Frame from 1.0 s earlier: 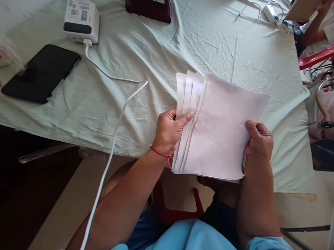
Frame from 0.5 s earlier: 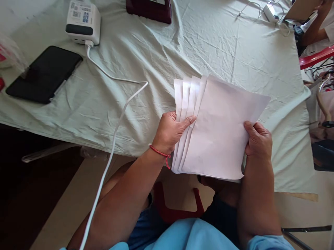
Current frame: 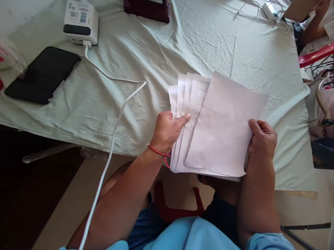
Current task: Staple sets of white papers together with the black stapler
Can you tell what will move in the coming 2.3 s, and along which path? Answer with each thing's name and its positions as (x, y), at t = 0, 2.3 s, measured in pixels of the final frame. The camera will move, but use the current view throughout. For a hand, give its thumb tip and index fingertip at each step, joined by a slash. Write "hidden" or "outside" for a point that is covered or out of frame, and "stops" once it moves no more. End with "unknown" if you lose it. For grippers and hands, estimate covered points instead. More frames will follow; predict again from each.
stack of white papers: (217, 126) (219, 115)
left hand: (198, 113)/(192, 113) (182, 94)/(180, 97)
right hand: (250, 120)/(253, 122) (236, 125)/(240, 120)

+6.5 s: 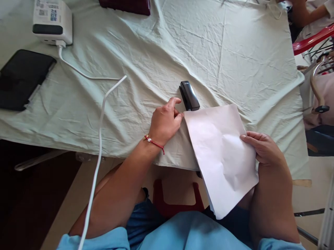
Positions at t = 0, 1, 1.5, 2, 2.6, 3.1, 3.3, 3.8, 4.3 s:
stack of white papers: (221, 156) (223, 154) (223, 152) (221, 149) (243, 120) (217, 116) (207, 119) stops
left hand: (181, 114)/(183, 104) (179, 117)/(190, 112) (176, 116)/(195, 102) (176, 118)/(193, 106) (183, 112)/(193, 109) (188, 114)/(180, 122) (183, 112)/(168, 120) (178, 106)/(170, 114) (170, 107)/(171, 105)
right hand: (237, 138)/(240, 137) (239, 136)/(240, 137) (238, 136)/(240, 136) (238, 134)/(237, 136) (259, 125)/(263, 126) (239, 117)/(237, 115) (227, 117)/(229, 113) (229, 114)/(232, 110) (232, 112)/(236, 111)

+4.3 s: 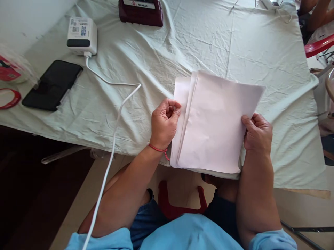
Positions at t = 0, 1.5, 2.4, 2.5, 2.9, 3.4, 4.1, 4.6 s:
stack of white papers: (213, 122) (214, 119) (213, 123) (213, 124) (213, 122) (211, 122) (210, 121) (176, 88)
left hand: (179, 109)/(180, 107) (185, 108)/(185, 112) (186, 103)/(181, 106) (190, 104)/(187, 113) (197, 110)/(193, 111) (195, 108)/(192, 114) (199, 114)/(195, 112) (160, 92)/(154, 90)
right hand: (241, 115)/(244, 114) (239, 115)/(242, 116) (244, 113)/(247, 116) (244, 114)/(247, 116) (247, 114)/(250, 116) (245, 114)/(247, 117) (241, 115)/(242, 117) (243, 113)/(227, 120)

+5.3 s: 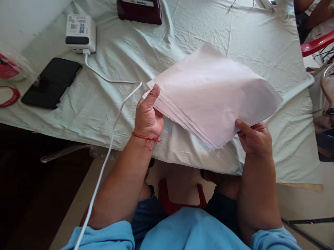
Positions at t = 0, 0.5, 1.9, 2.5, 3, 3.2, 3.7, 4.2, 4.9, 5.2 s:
stack of white papers: (213, 95) (235, 77) (243, 83) (236, 128) (234, 103) (232, 99) (229, 105) (216, 149) (225, 153) (226, 154)
left hand: (163, 81)/(160, 87) (181, 98)/(170, 92) (190, 106)/(186, 107) (191, 121)/(192, 109) unknown
right hand: (235, 119)/(240, 119) (269, 117)/(285, 117) (263, 120)/(271, 118) (250, 129)/(262, 127) (249, 121)/(255, 116) (252, 122)/(260, 115) (251, 121)/(252, 118) (248, 140)/(245, 130) (241, 142)/(239, 142) (241, 138)/(241, 142)

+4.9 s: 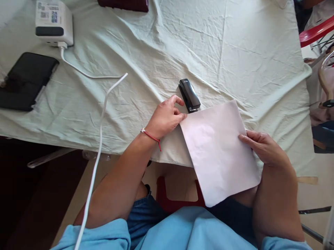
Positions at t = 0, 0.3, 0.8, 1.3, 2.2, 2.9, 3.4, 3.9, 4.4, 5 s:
stack of white papers: (220, 151) (221, 152) (223, 150) (223, 148) (225, 120) (206, 120) (207, 121) (203, 121) stops
black stapler: (189, 95) (189, 95) (190, 94) (191, 95) (186, 89) hidden hidden hidden hidden hidden
left hand: (186, 116)/(185, 108) (185, 112)/(184, 106) (181, 109)/(199, 103) (180, 111)/(197, 107) (187, 91)/(188, 114) (181, 106)/(170, 114) (181, 105)/(162, 115) (178, 101)/(176, 110) (178, 100)/(178, 103) (180, 101)/(177, 102)
right hand: (236, 139)/(235, 139) (236, 135)/(237, 139) (238, 133)/(239, 135) (240, 133)/(239, 135) (247, 119)/(245, 119) (224, 113)/(228, 113) (228, 116)/(231, 114) (224, 115)/(227, 113) (227, 114)/(229, 111) (229, 112)/(233, 113)

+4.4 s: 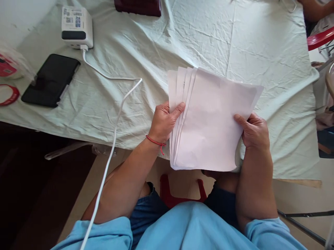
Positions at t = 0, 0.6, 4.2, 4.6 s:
stack of white papers: (210, 119) (209, 121) (250, 106) (252, 104)
left hand: (190, 101)/(188, 103) (191, 102)/(187, 103) (207, 139)/(197, 93) (200, 124)/(188, 86)
right hand: (233, 115)/(236, 112) (236, 114)/(239, 115) (273, 121)/(284, 134) (279, 122)/(292, 124)

